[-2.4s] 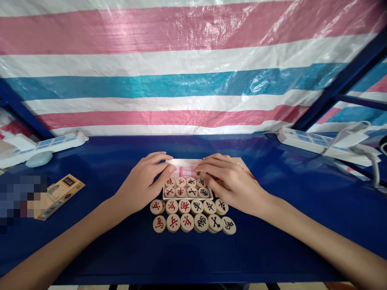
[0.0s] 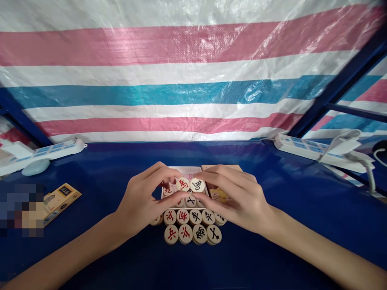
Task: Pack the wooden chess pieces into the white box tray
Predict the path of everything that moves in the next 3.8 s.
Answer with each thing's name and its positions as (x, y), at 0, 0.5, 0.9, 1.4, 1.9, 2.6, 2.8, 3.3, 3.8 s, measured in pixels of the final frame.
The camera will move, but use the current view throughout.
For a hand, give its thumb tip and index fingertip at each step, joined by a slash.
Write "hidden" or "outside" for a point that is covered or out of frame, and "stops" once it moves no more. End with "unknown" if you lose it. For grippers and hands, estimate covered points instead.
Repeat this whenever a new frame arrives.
wooden chess piece with red horse character: (183, 185) (185, 191) (184, 191) (185, 192) (186, 194) (185, 193) stops
wooden chess piece with black horse character: (197, 185) (199, 191) (199, 192) (200, 190) (200, 192) (200, 194) (200, 194) (198, 192) (198, 188)
left hand: (186, 191)/(182, 180) (183, 198)/(189, 184) (182, 196)/(190, 181) (183, 199)/(188, 186) (185, 201)/(186, 188) (185, 200)/(189, 188) (185, 200)/(187, 188) (183, 199)/(187, 188) (184, 198)/(183, 186)
right hand: (202, 194)/(196, 177) (204, 202)/(197, 184) (206, 203)/(196, 185) (205, 201)/(197, 183) (206, 204)/(198, 186) (204, 205)/(198, 189) (204, 205)/(197, 189) (204, 202)/(199, 186) (203, 200)/(199, 184)

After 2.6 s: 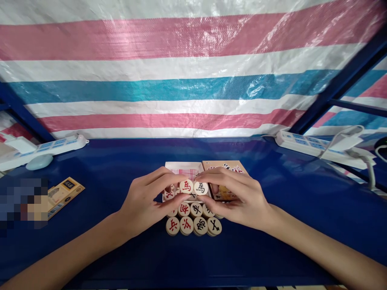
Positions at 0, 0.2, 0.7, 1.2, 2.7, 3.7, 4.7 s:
wooden chess piece with red horse character: (186, 186) (186, 186) (185, 186) (185, 184) (184, 185) (185, 188) (178, 172)
wooden chess piece with black horse character: (201, 188) (201, 187) (199, 185) (199, 182) (198, 187) (199, 189) (199, 173)
left hand: (186, 192)/(190, 181) (186, 193)/(188, 181) (184, 192)/(188, 181) (185, 191)/(185, 179) (182, 190)/(185, 179) (182, 193)/(187, 184) (177, 179)/(179, 171)
right hand: (205, 198)/(199, 181) (204, 197)/(198, 182) (205, 194)/(199, 179) (204, 193)/(200, 178) (202, 197)/(199, 181) (204, 201)/(200, 183) (202, 184)/(199, 173)

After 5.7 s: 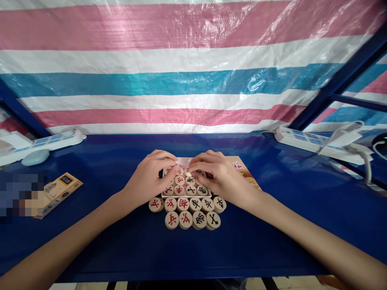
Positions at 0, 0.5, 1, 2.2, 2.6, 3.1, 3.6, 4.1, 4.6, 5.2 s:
wooden chess piece with red soldier character: (155, 205) (155, 205) (155, 205) (155, 205) (157, 204) (151, 205) (149, 203) (175, 174) (181, 187) (183, 186)
wooden chess piece with black soldier character: (220, 204) (220, 204) (220, 204) (220, 204) (222, 206) (227, 204) (240, 189) (204, 174) (195, 187) (197, 188)
left hand: (177, 169)/(183, 169) (173, 162)/(177, 167) (170, 159)/(175, 164) (156, 216)/(156, 204) (155, 216)/(156, 204) (149, 216)/(147, 204) (144, 203)/(153, 186) (171, 180)/(178, 168) (177, 193)/(183, 181) (179, 192)/(186, 178)
right hand: (197, 173)/(190, 174) (202, 172)/(187, 171) (205, 173)/(192, 166) (229, 222)/(225, 205) (229, 221)/(226, 208) (236, 220)/(234, 205) (243, 200)/(238, 179) (206, 183)/(204, 166) (202, 196)/(194, 180) (200, 198)/(196, 180)

